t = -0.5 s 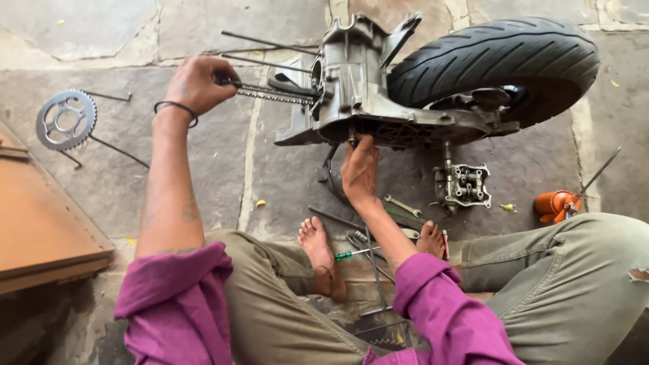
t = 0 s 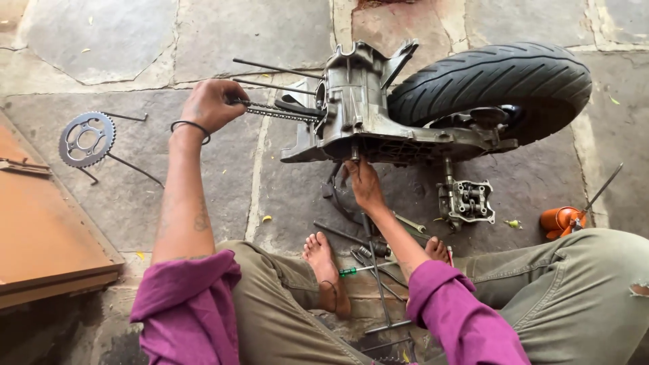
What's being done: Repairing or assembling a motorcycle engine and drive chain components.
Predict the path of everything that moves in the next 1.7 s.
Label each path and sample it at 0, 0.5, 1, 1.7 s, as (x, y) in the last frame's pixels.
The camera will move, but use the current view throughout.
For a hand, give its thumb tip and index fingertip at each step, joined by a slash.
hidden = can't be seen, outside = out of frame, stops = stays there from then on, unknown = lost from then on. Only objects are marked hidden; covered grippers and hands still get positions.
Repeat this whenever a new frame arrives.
right hand: (347, 162)/(348, 161) (348, 164)/(353, 164) (325, 178)/(329, 170) (342, 168)/(338, 171)

